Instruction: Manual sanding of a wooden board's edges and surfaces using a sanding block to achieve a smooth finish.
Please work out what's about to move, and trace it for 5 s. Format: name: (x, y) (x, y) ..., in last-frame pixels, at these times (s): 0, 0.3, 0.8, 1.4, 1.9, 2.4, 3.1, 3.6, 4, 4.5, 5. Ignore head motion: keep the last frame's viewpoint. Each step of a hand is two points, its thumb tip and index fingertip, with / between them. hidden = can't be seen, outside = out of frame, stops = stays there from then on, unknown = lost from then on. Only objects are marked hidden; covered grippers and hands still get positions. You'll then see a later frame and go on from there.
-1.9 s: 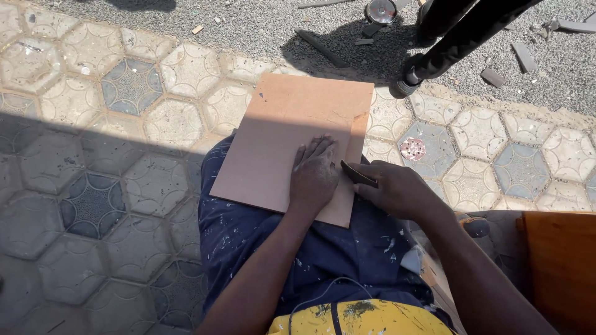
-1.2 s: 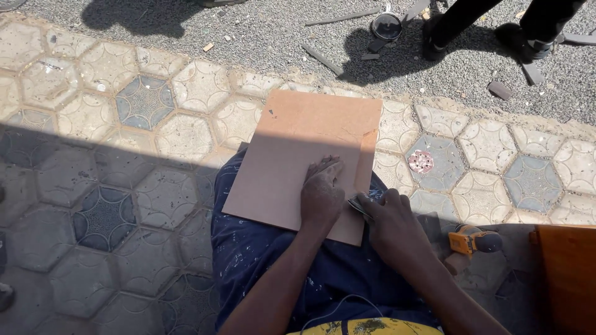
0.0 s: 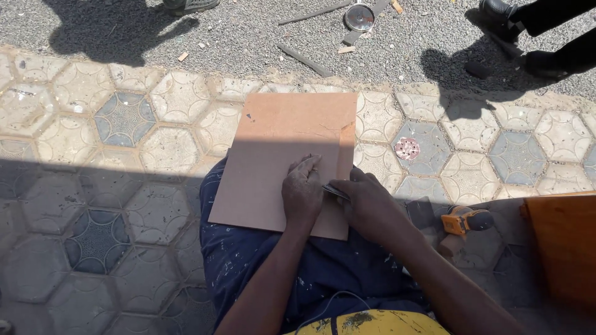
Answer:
dark folded sandpaper block: (336, 192) (348, 214) (362, 193) (356, 196) (361, 188) (364, 173) (369, 147) (365, 151) (361, 186) (351, 181) (362, 156)
left hand: (311, 171)/(320, 158) (314, 170)/(315, 158) (328, 172)/(322, 156) (325, 172)/(321, 155) (325, 171)/(319, 154) (334, 176)/(318, 154) (330, 176)/(319, 155) stops
right hand: (343, 200)/(332, 184) (349, 227)/(343, 204) (353, 189)/(365, 187) (344, 191)/(355, 192) (351, 189)/(362, 182) (347, 174)/(360, 172) (352, 150)/(371, 150) (351, 157)/(371, 154) (341, 189)/(355, 182) (339, 183)/(355, 181) (348, 163)/(366, 155)

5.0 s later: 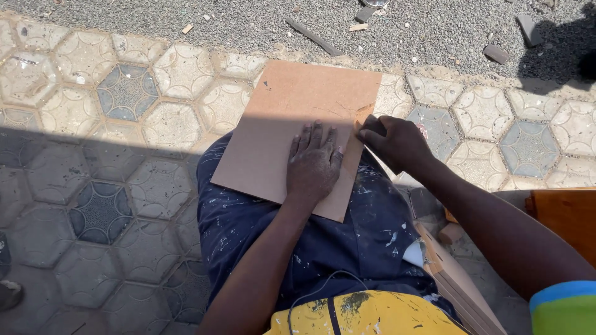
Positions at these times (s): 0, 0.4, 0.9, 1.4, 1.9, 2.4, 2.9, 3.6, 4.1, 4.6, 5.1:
dark folded sandpaper block: (374, 132) (374, 151) (381, 129) (374, 136) (368, 145) (380, 123) (368, 156) (363, 162) (365, 126) (366, 150) (356, 156)
left hand: (340, 147)/(332, 131) (341, 145)/(335, 129) (339, 145)/(334, 128) (341, 147)/(336, 129) (340, 147)/(337, 130) (339, 150)/(337, 132) (340, 148)/(336, 131) (334, 145)/(333, 129) (336, 143)/(335, 127) (336, 143)/(335, 124) (326, 131)/(322, 120)
right hand: (360, 138)/(378, 132) (356, 154)/(373, 144) (366, 127)/(385, 129) (357, 139)/(373, 137) (353, 148)/(367, 145) (368, 123)/(377, 119) (350, 160)/(365, 156) (354, 153)/(369, 157) (365, 111)/(370, 120) (360, 142)/(370, 144) (365, 166)/(358, 150)

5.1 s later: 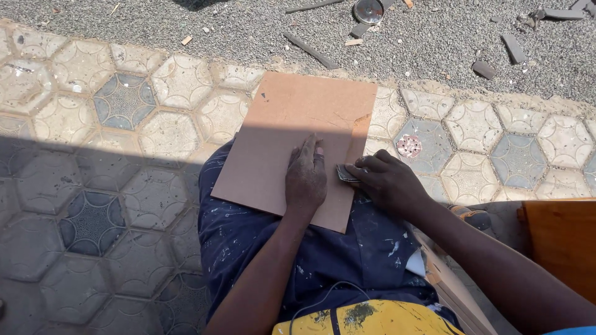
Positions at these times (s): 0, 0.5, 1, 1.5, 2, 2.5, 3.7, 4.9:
dark folded sandpaper block: (348, 173) (351, 151) (347, 173) (356, 200) (353, 199) (338, 158) (368, 180) (356, 179)
left hand: (318, 150)/(313, 138) (315, 146)/(311, 140) (316, 146)/(316, 141) (322, 159)/(313, 142) (318, 160)/(318, 143) (314, 148)/(318, 144) (332, 163)/(315, 144) (332, 160)/(320, 139)
right hand: (357, 182)/(349, 168) (364, 155)/(355, 147) (355, 185)/(351, 175) (356, 212)/(350, 188) (352, 210)/(350, 188) (335, 167)/(352, 151) (359, 185)/(370, 175) (344, 177)/(358, 175)

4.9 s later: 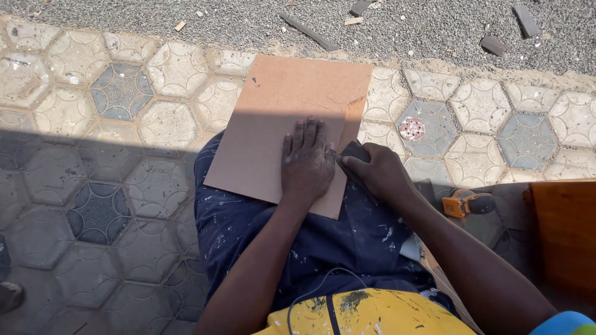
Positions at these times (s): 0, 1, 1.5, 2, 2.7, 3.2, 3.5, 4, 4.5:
square wooden board: (291, 134) (291, 134) (293, 134) (293, 126) (272, 128) (222, 91) (206, 129) (233, 120) (273, 100)
dark folded sandpaper block: (357, 166) (357, 139) (365, 143) (373, 118) (332, 118) (305, 125) (284, 173) (341, 155) (320, 184)
left hand: (333, 146)/(320, 124) (331, 145)/(324, 124) (338, 155)/(328, 126) (339, 152)/(327, 121) (286, 118)/(292, 119) (261, 54)/(261, 74) (230, 114)/(173, 122) (264, 129)/(241, 118) (288, 111)/(276, 96)
right hand: (345, 163)/(359, 162) (347, 136)/(361, 136) (354, 141)/(368, 142) (361, 118)/(382, 119) (334, 126)/(337, 113) (300, 131)/(317, 133) (280, 173)/(297, 177) (326, 154)/(343, 151) (308, 184)/(327, 180)

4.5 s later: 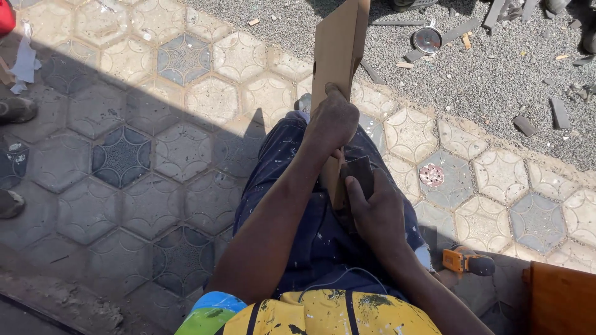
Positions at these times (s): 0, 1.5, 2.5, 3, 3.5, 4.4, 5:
square wooden board: (337, 98) (361, 99) (365, 99) (359, 98) (366, 97) (360, 96) (359, 99)
dark folded sandpaper block: (358, 181) (366, 169) (390, 117) (391, 97) (418, 111) (359, 171) (348, 148)
left hand: (349, 111)/(339, 96) (357, 119)/(352, 99) (347, 131)/(355, 116) (347, 135)/(350, 113) (362, 137)/(355, 115) (337, 184)/(333, 140) (322, 178)/(327, 136)
right hand: (348, 177)/(363, 182) (356, 173)/(360, 173) (379, 122)/(388, 126) (384, 102)/(395, 105) (414, 104)/(423, 108) (342, 163)/(361, 153) (334, 140)/(351, 136)

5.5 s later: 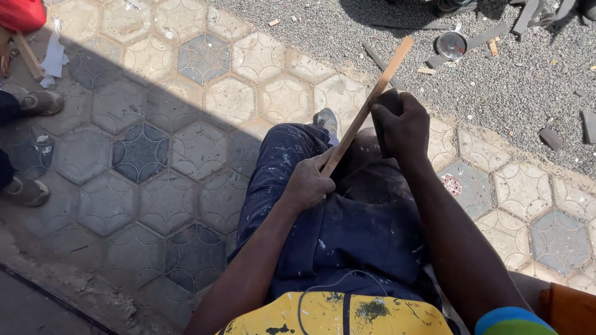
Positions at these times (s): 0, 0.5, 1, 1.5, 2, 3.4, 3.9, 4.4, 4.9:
square wooden board: (365, 110) (359, 106) (366, 111) (353, 109) (344, 106) (369, 120) stops
dark folded sandpaper block: (386, 116) (370, 126) (354, 170) (345, 161) (340, 157) (364, 184) (364, 188) (366, 188) (363, 174)
left hand: (328, 190)/(338, 150) (330, 187)/(336, 148) (330, 189)/(338, 149) (316, 184)/(328, 151) (312, 182)/(326, 154) (343, 188)/(351, 154) (349, 184)/(354, 152) (347, 193)/(353, 155) (345, 189)/(350, 156)
right hand: (372, 109)/(387, 108) (357, 122)/(369, 123) (341, 161)/(351, 159) (330, 155)/(340, 156) (326, 149)/(341, 150) (356, 165)/(365, 171) (356, 171)/(366, 176) (353, 171)/(365, 172) (354, 158)/(365, 158)

